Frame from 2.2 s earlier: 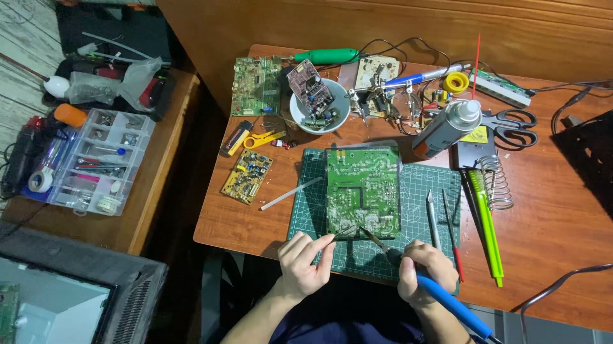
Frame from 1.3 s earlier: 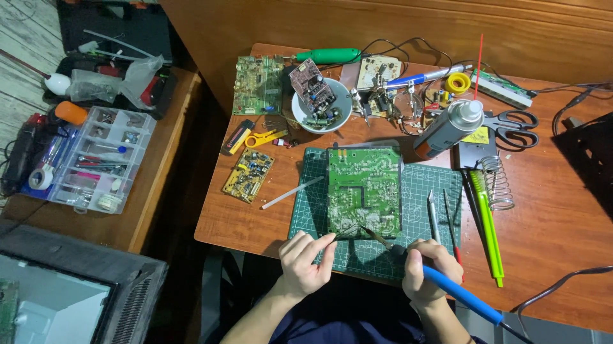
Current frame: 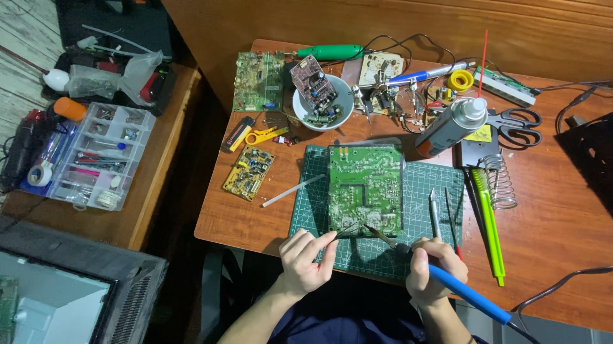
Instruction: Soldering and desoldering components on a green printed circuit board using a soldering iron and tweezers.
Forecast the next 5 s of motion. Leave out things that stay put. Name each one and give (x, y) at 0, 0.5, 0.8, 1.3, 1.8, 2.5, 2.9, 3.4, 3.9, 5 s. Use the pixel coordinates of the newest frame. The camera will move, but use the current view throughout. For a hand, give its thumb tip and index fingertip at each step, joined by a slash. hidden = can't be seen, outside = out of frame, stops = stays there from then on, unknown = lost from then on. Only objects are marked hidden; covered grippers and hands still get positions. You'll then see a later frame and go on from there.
black tweezers: (339, 232) (340, 232) (339, 232) (317, 203) (314, 193) (314, 190) (315, 191) (316, 192) stops
left hand: (335, 238)/(334, 234) (335, 239)/(334, 233) (334, 239)/(334, 233) (311, 220)/(331, 207) (349, 231)/(327, 188) (347, 235)/(326, 184) (349, 235)/(331, 186) stops

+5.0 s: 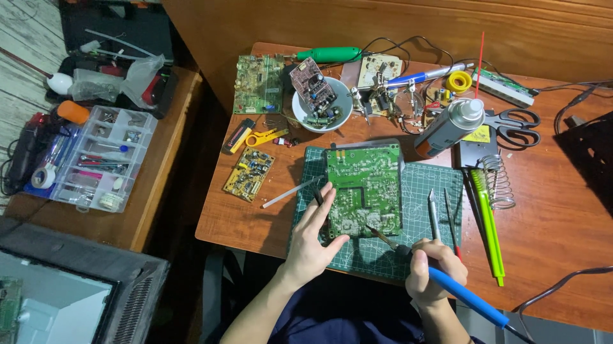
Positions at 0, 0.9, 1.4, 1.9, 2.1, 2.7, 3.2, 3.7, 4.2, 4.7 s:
blue-handled soldering iron: (438, 276) (438, 280) (436, 278) (436, 278) (438, 280) (438, 283) (434, 281) (435, 281) (438, 280) (431, 288)
right hand: (420, 252)/(416, 257) (419, 255)/(416, 258) (416, 253)/(413, 257) (416, 253)/(414, 258) (420, 255)/(417, 259) (419, 258)/(414, 258) (414, 256)/(410, 258) (414, 256)/(410, 258) (419, 256)/(414, 258) (408, 262)/(407, 263)

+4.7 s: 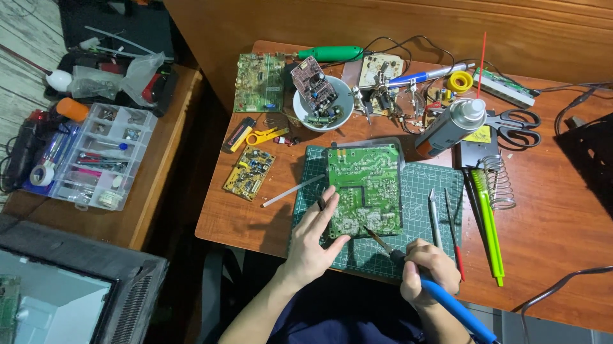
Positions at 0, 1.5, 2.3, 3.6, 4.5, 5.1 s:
right hand: (409, 262)/(408, 262) (401, 275)/(400, 271) (401, 270)/(400, 271) (417, 253)/(414, 257) (418, 253)/(415, 258) (417, 262)/(415, 261)

